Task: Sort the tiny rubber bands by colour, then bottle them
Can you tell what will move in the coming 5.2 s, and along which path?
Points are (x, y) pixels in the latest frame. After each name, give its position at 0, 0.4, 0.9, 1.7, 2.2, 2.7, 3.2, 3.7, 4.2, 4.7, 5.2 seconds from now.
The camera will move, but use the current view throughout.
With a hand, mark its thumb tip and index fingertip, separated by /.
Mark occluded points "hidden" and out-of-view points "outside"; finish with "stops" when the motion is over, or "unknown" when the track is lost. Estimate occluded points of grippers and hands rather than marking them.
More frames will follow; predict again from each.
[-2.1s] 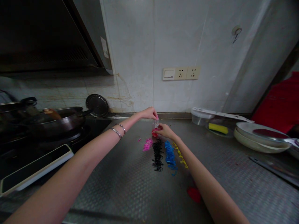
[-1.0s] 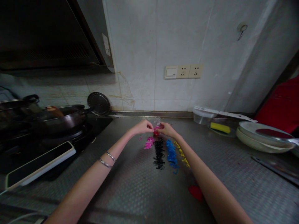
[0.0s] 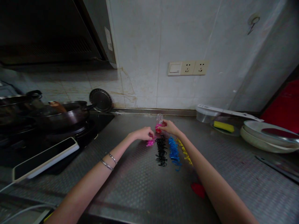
bunch of pink rubber bands: (151, 142) (150, 141) (150, 140) (151, 141) (151, 141) (151, 139) (155, 114) (161, 113) (161, 115) (161, 117) (151, 138)
left hand: (151, 139)/(155, 141) (149, 138)/(151, 138) (144, 135)/(142, 136) (152, 145)/(152, 142) (150, 146)/(152, 145) (151, 142)/(152, 143) (154, 115)/(153, 117) (160, 115)/(158, 115) (160, 117)/(160, 117) (160, 116)/(157, 118) (158, 112)/(158, 114)

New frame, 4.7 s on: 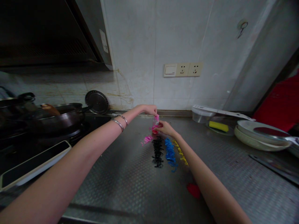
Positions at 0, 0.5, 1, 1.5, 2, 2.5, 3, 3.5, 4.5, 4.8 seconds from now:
bunch of pink rubber bands: (157, 118) (147, 140) (147, 140) (147, 140) (147, 140) (147, 140) (147, 141) (147, 140) stops
left hand: (156, 118)/(153, 119) (154, 114)/(154, 115) (150, 130)/(149, 131) (149, 120)/(151, 120) (155, 114)/(156, 114) (152, 134)/(154, 134) (154, 135)/(153, 136) (148, 136)/(148, 137) (145, 142)/(145, 142) (147, 142)/(148, 142)

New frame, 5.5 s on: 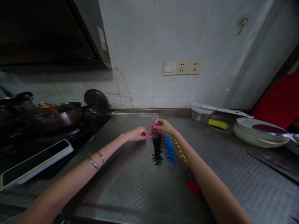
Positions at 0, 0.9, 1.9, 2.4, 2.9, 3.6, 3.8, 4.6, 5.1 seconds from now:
bunch of pink rubber bands: (147, 136) (157, 114) (148, 135) (148, 135) (143, 134) (156, 114) (155, 114) (150, 136) (152, 135)
left hand: (145, 137)/(145, 138) (156, 115)/(156, 116) (146, 126)/(149, 125) (144, 136)/(145, 136) (143, 135)/(144, 135) (154, 114)/(155, 115) (155, 115)/(156, 116) (150, 138)/(148, 135) (152, 136)/(152, 136)

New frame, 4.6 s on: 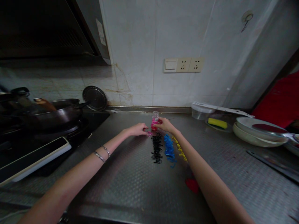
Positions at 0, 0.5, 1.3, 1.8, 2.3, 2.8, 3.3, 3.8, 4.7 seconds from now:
bunch of pink rubber bands: (150, 134) (151, 133) (155, 110) (154, 123) (154, 123) hidden hidden hidden hidden
left hand: (150, 136)/(148, 134) (151, 134)/(151, 134) (156, 110)/(154, 112) (157, 111)/(158, 114) (157, 106)/(158, 109) (157, 120)/(155, 118) stops
right hand: (154, 125)/(155, 123) (154, 126)/(155, 123) (154, 125)/(155, 122) (154, 125)/(155, 122) (154, 125)/(155, 122) (156, 125)/(154, 122) (156, 127)/(156, 123) (160, 148)/(157, 142) (157, 161)/(156, 156)

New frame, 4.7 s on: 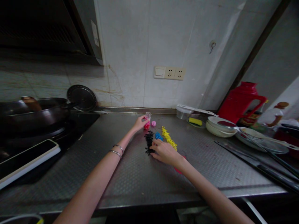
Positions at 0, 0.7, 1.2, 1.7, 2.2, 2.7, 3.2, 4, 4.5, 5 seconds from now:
bunch of black rubber bands: (149, 144) (149, 143) (149, 142) (150, 119) (148, 112) (148, 113) (149, 138) (149, 138) (150, 140) (150, 140)
right hand: (152, 154)/(151, 150) (152, 150)/(151, 149) (152, 147)/(151, 147) (153, 121)/(152, 121) (150, 113)/(149, 112) (149, 115)/(148, 111) (150, 109)/(148, 108) (148, 150)/(145, 149) (153, 148)/(150, 144) (152, 148)/(150, 142)

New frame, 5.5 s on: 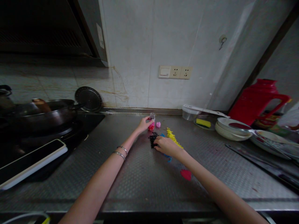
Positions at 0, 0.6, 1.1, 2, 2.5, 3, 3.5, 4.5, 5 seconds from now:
bunch of black rubber bands: (153, 141) (153, 141) (155, 120) (152, 114) (152, 115) (153, 140) (153, 140) (153, 139) (154, 133)
right hand: (155, 147)/(154, 145) (156, 145)/(153, 145) (157, 122)/(156, 121) (155, 114)/(151, 114) (156, 113)/(152, 113) (157, 115)/(155, 115) (154, 148)/(154, 140) (154, 142)/(152, 141) (156, 134)/(153, 132)

